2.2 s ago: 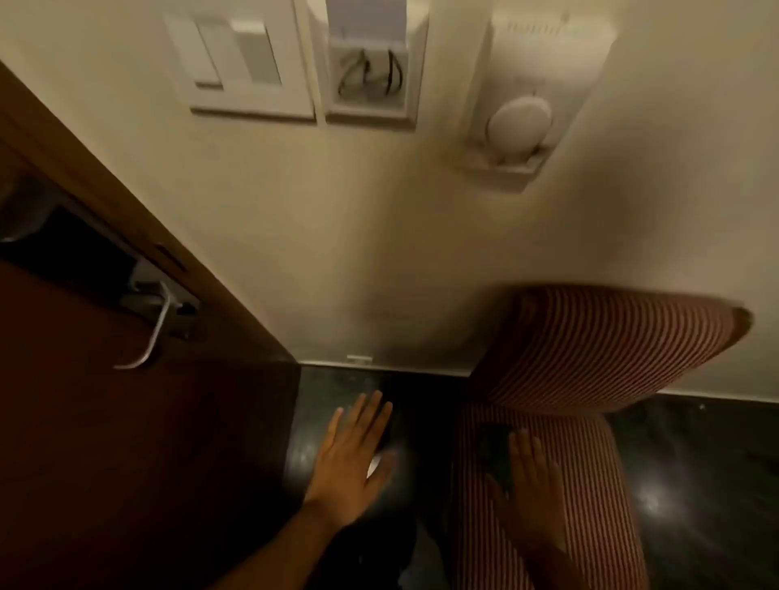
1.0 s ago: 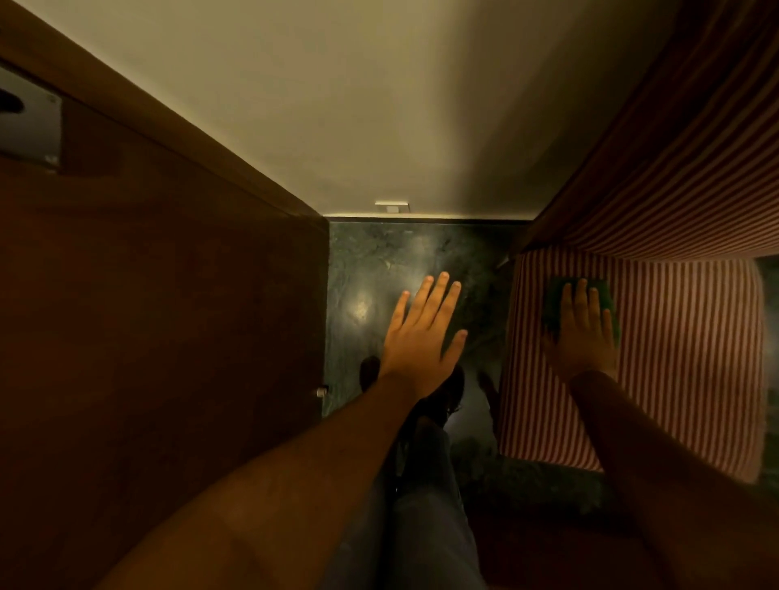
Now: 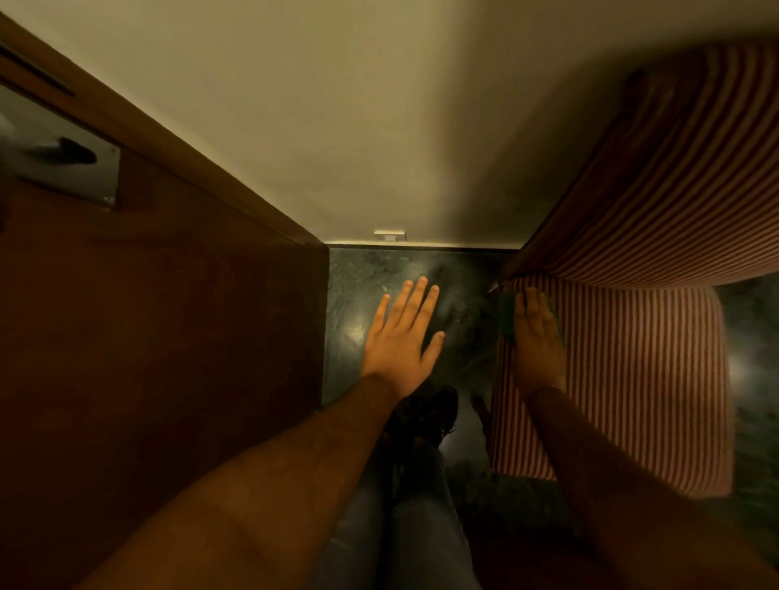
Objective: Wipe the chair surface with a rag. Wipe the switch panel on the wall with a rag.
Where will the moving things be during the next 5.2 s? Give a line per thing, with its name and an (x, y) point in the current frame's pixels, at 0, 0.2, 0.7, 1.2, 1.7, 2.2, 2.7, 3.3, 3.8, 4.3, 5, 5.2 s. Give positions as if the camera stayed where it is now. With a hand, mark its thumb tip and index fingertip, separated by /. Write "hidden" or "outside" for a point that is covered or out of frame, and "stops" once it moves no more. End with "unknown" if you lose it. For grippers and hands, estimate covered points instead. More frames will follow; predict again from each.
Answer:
green rag: (523, 317) (507, 302) (497, 146) hidden hidden hidden hidden hidden hidden hidden hidden hidden
left hand: (438, 331)/(428, 286) (422, 316)/(410, 265) (306, 177)/(265, 91) unknown
right hand: (529, 346)/(526, 300) (513, 341)/(504, 284) (505, 226)/(490, 97) unknown

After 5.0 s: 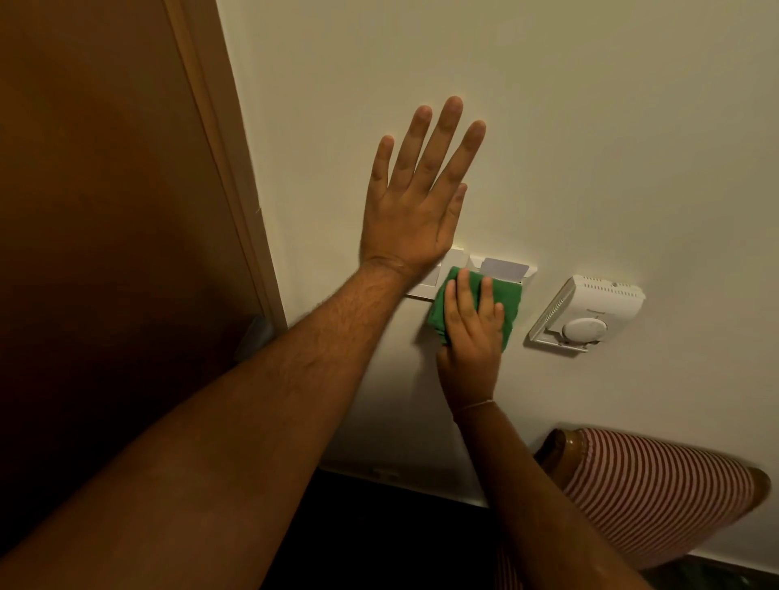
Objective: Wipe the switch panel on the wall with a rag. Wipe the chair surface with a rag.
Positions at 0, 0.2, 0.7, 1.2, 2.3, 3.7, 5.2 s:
green rag: (475, 308) (502, 317) (484, 323) (476, 321) (479, 318) (499, 402) (533, 587)
left hand: (448, 181)/(455, 118) (449, 181)/(456, 118) (448, 181)/(454, 119) (448, 181)/(454, 118) (447, 180)/(449, 118) (439, 350)/(421, 298) outside/(469, 551)
right hand: (450, 319)/(460, 279) (482, 331)/(495, 293) (469, 332)/(469, 298) (462, 332)/(463, 295) (460, 332)/(460, 294) (489, 436)/(475, 377) outside/(521, 573)

